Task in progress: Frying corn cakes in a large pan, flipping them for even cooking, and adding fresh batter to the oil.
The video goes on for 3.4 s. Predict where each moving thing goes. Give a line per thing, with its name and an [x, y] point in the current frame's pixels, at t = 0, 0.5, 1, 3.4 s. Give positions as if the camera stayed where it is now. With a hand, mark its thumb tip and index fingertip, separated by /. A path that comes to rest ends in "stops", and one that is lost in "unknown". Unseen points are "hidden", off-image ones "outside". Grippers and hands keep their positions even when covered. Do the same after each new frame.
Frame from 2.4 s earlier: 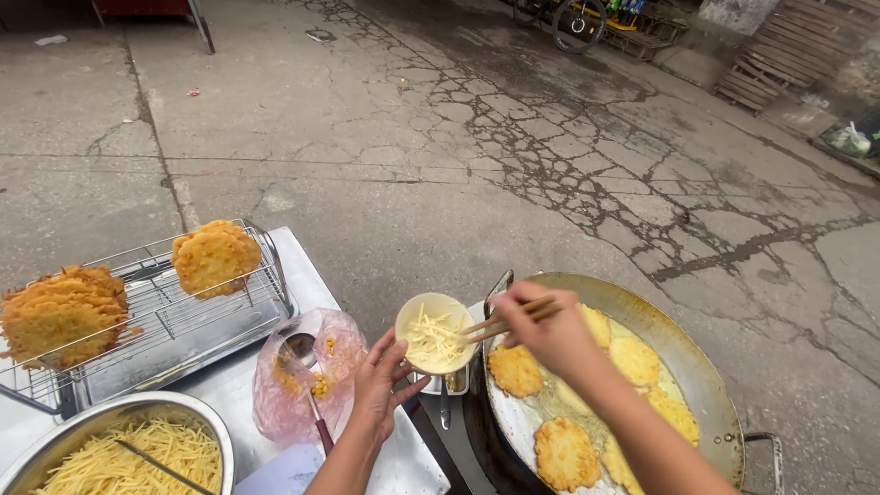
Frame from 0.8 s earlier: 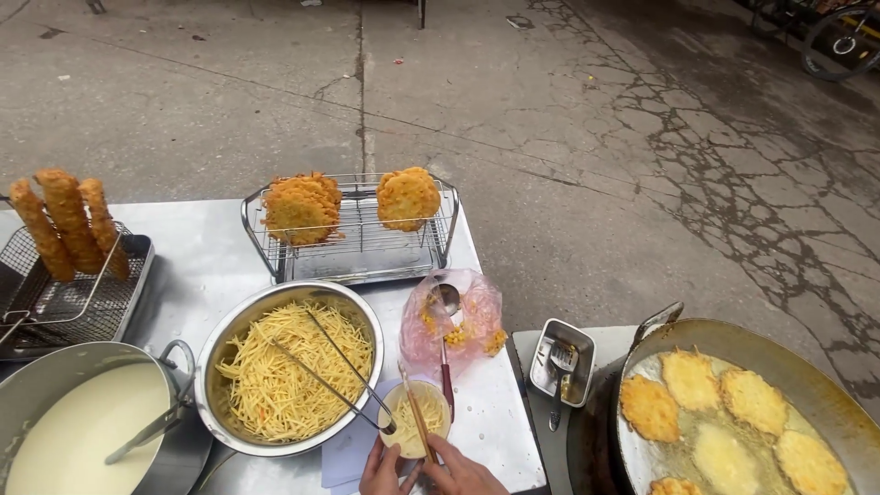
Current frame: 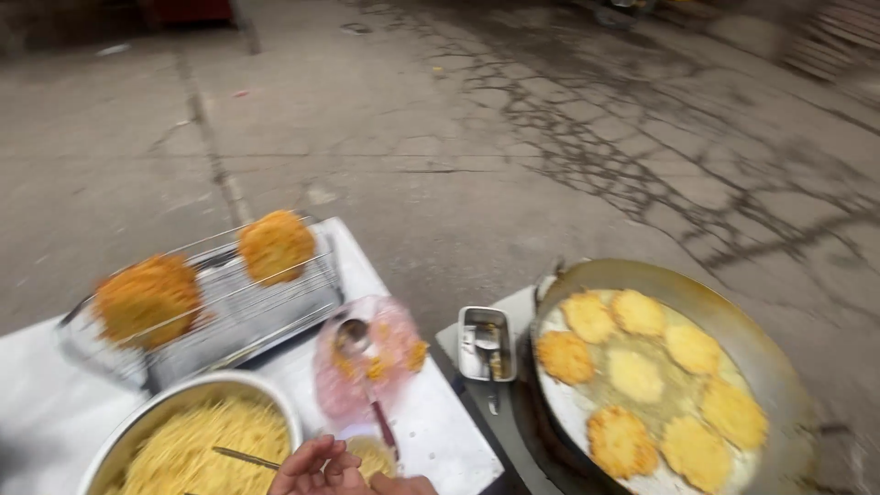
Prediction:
long metal tongs: [535, 437] [668, 424] [674, 394] [655, 362]
left hand: [322, 473]/[314, 451] [569, 446]/[548, 416] [574, 459]/[559, 438] unknown

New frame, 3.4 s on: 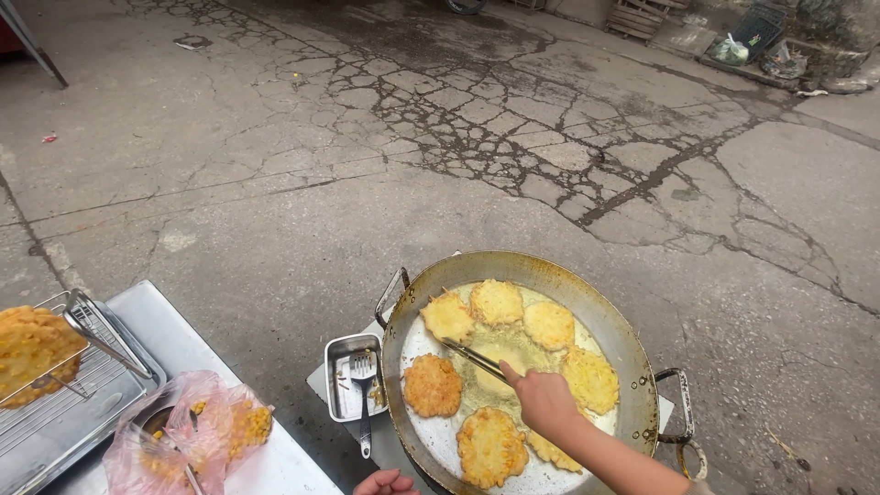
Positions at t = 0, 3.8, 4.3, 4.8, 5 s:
long metal tongs: [488, 364] [625, 409] [622, 404] [652, 417] [641, 421]
rough yellow corn cake: [590, 380] [573, 353] [565, 354] [568, 368] [568, 368]
right hand: [537, 393]/[502, 361] [682, 450]/[640, 413] [696, 456]/[642, 409] [663, 451]/[665, 425] [669, 473]/[672, 425]

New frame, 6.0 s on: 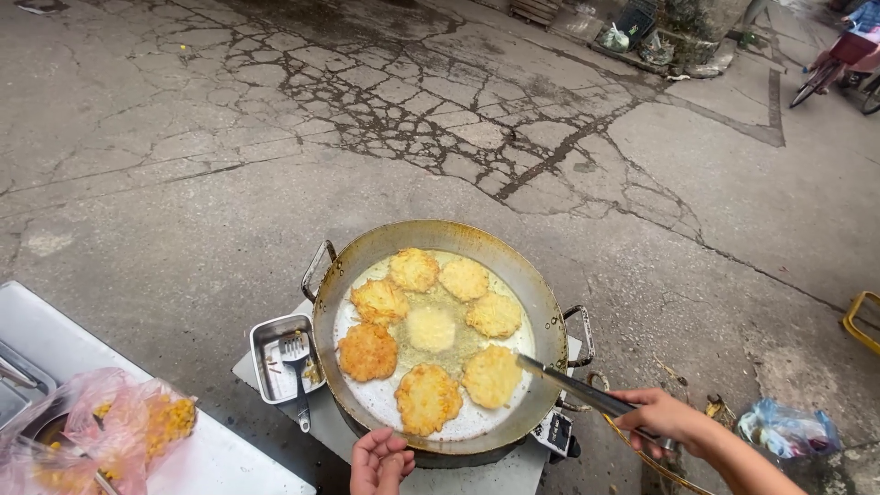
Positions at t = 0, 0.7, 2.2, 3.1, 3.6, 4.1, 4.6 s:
long metal tongs: [591, 396] [507, 388] [482, 409] [429, 424] [455, 381] [463, 358] [430, 335]
deep golden corn cake: [367, 352] [367, 352] [367, 352] [373, 380] [373, 361] stops
left hand: [398, 451]/[390, 433] [384, 462]/[377, 443] [365, 462]/[359, 445] [360, 459]/[355, 442] [364, 456]/[359, 436] [369, 450]/[358, 438] [400, 438]/[391, 427]
right hand: [618, 427]/[602, 396] [543, 426]/[533, 385] [532, 447]/[510, 403] [490, 445]/[457, 423] [480, 413]/[471, 380] [494, 399]/[484, 357] [460, 363]/[444, 331]

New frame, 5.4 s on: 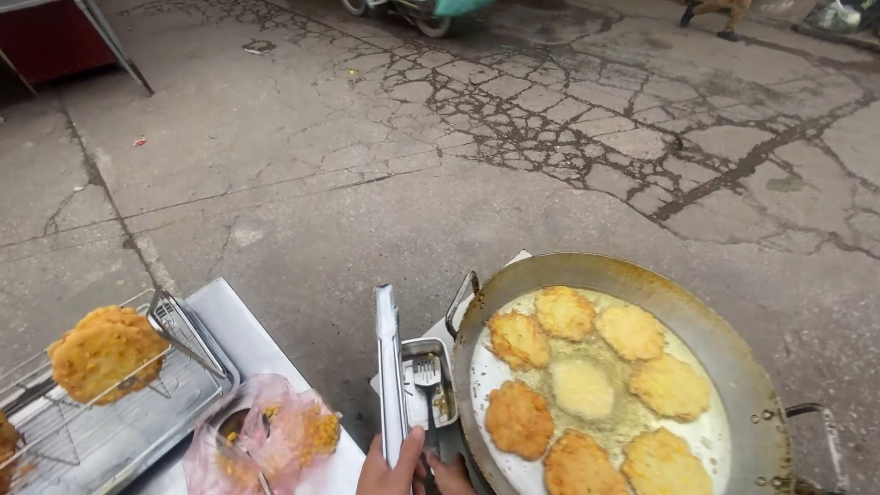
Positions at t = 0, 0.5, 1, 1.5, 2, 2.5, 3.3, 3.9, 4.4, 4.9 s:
long metal tongs: [390, 374] [439, 366] [492, 358] [554, 380] [555, 381] [547, 378] [616, 435] [540, 428] [530, 405] [530, 400]
slotted metal spatula: [429, 392] [432, 392] [525, 413] [648, 440] [624, 428] [632, 429] [651, 409] [621, 406] [633, 382] [623, 396]
small pale corn cake: [583, 388] [583, 388] [583, 388] [583, 388] [588, 380] [588, 371] [636, 382] [591, 402] [600, 379] [600, 379]
right hand: [420, 448]/[449, 455] [418, 446]/[440, 437] unknown

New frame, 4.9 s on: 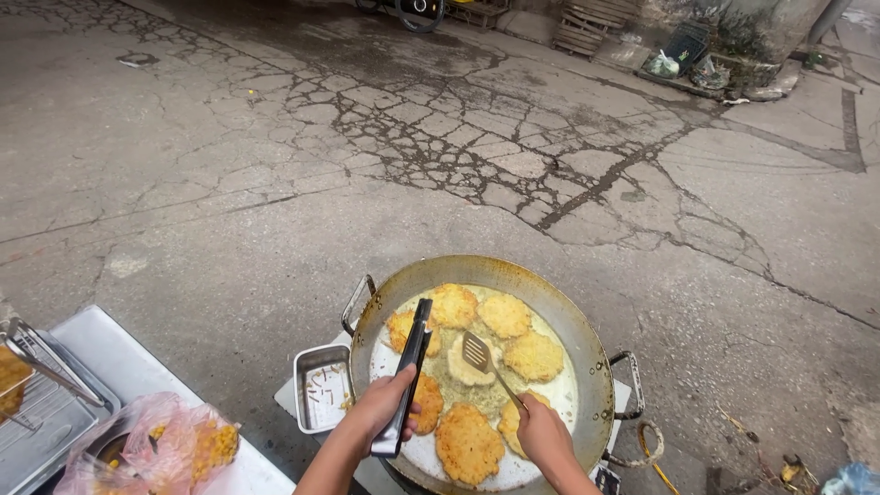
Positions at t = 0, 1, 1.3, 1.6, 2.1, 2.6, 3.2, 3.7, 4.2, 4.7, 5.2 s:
long metal tongs: [404, 377] [375, 356] [424, 363] [505, 329] [562, 344] [581, 394] [545, 390] [609, 405] [545, 366] [570, 337] [557, 362]
slotted metal spatula: [494, 371] [375, 393] [334, 400] stops
left hand: [414, 366]/[413, 385] [368, 360]/[376, 373] [424, 375]/[428, 378] [504, 373]/[492, 350] outside/[684, 458] [467, 458]/[461, 434] [446, 458]/[444, 440] [430, 453]/[432, 437] [420, 455]/[418, 440] [399, 460]/[396, 440] [393, 454]/[367, 433]

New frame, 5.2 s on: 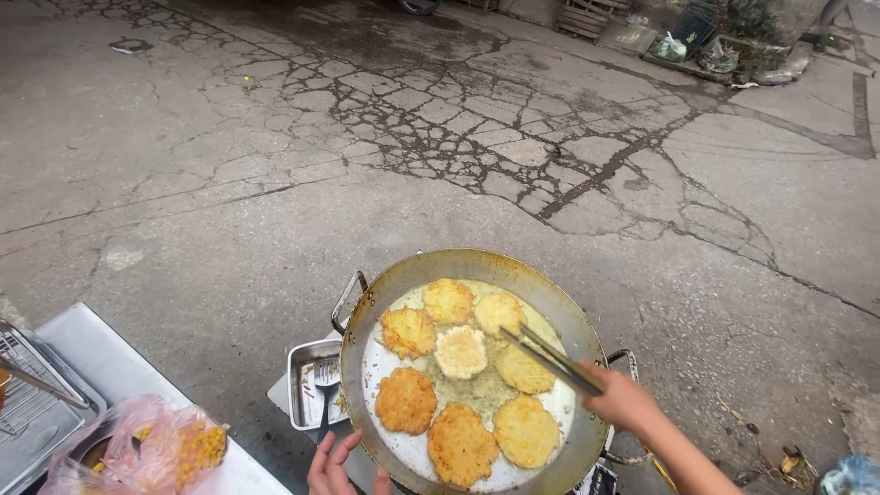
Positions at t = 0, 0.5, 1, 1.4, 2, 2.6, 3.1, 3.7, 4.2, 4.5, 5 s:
long metal tongs: [554, 360] [500, 381] [503, 394] [479, 372] [464, 355] [432, 375] [451, 415] [500, 403] [445, 391] [401, 399] [521, 476]
deep golden corn cake: [406, 400] [406, 400] [406, 400] [406, 400] [406, 400] [406, 400] [404, 403] [429, 378] [385, 362] [345, 366] [348, 367]
ragged golden corn cake: [408, 333] [408, 333] [408, 333] [408, 333] [409, 315] [397, 339] stops
small pale corn cake: [461, 352] [461, 352] [465, 374] stops
left hand: [383, 458]/[357, 435] [418, 474]/[399, 442] [400, 482]/[381, 450] [391, 483]/[373, 455] [381, 483]/[366, 456] [378, 484]/[364, 456] [363, 482]/[354, 454] [372, 484]/[368, 456] [375, 486]/[370, 459] [366, 488]/[362, 459] [391, 489]/[389, 459]
right hand: [590, 405]/[577, 360] [540, 426]/[520, 383] [554, 435]/[527, 394] [510, 413]/[503, 373] [494, 410]/[486, 361] [473, 409]/[450, 372] [500, 449]/[473, 409] [539, 461]/[528, 407] [482, 447]/[469, 395] [443, 457]/[432, 396] [605, 494]/[546, 465]

